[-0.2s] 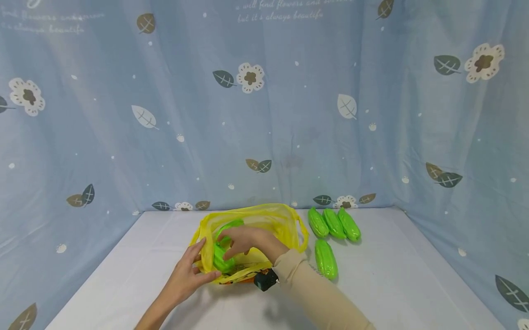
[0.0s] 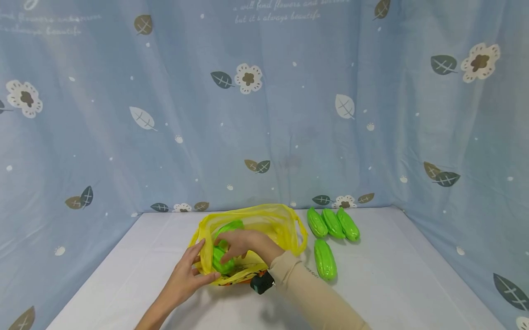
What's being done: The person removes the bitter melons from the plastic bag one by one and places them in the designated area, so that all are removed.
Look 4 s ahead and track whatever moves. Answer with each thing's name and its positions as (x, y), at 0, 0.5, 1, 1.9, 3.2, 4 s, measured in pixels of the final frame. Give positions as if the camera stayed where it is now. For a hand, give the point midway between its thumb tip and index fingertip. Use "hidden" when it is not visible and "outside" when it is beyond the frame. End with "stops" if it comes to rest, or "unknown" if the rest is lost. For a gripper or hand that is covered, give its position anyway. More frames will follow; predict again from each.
green bitter melon: (222, 260) (222, 261) (223, 261) (226, 261) (245, 244) (265, 233)
green bitter melon: (228, 228) (228, 228) (228, 228) (228, 228) (246, 228) (257, 240)
right hand: (214, 257) (213, 258) (214, 259) (218, 259) (242, 244) (264, 232)

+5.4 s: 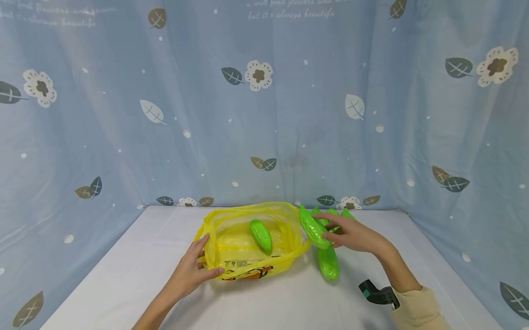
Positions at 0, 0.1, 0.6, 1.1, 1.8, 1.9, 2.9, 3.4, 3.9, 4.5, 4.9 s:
green bitter melon: (314, 229) (317, 230) (333, 235) (346, 245) (351, 256) stops
right hand: (317, 229) (320, 230) (337, 235) (347, 243) (351, 255) (351, 255) (351, 258) (352, 255) (347, 246) (334, 234) (324, 225)

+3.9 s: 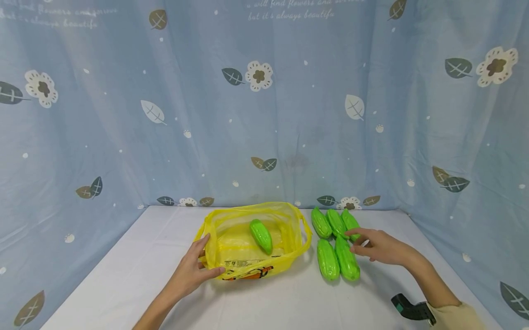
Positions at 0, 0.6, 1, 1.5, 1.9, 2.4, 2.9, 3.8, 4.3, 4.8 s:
right hand: (347, 246) (334, 234) (324, 225) (312, 220) (302, 216) (286, 220) (275, 223) (266, 232) (263, 229) (260, 226)

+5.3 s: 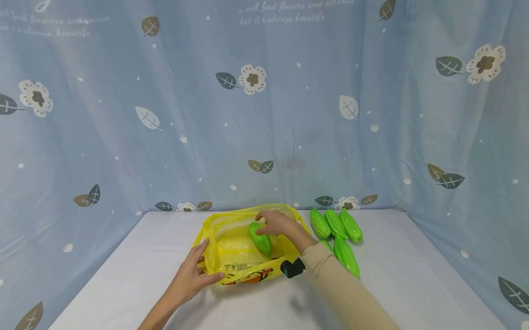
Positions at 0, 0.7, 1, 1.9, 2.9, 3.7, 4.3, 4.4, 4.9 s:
green bitter melon: (260, 238) (260, 238) (260, 238) (262, 240) (268, 239) (276, 232) (291, 226) (293, 225) (307, 228)
right hand: (254, 229) (249, 232) (251, 234) (253, 235) (261, 234) (268, 227) (285, 222) (288, 221) (303, 224)

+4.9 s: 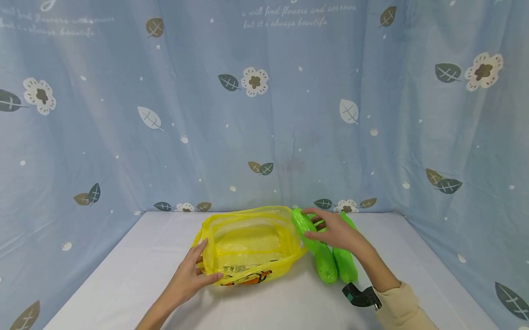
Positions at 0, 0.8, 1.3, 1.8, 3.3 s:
green bitter melon: (306, 230) (326, 235) (339, 238) (353, 247) (363, 264)
right hand: (301, 226) (323, 230) (337, 235) (350, 241) (361, 257)

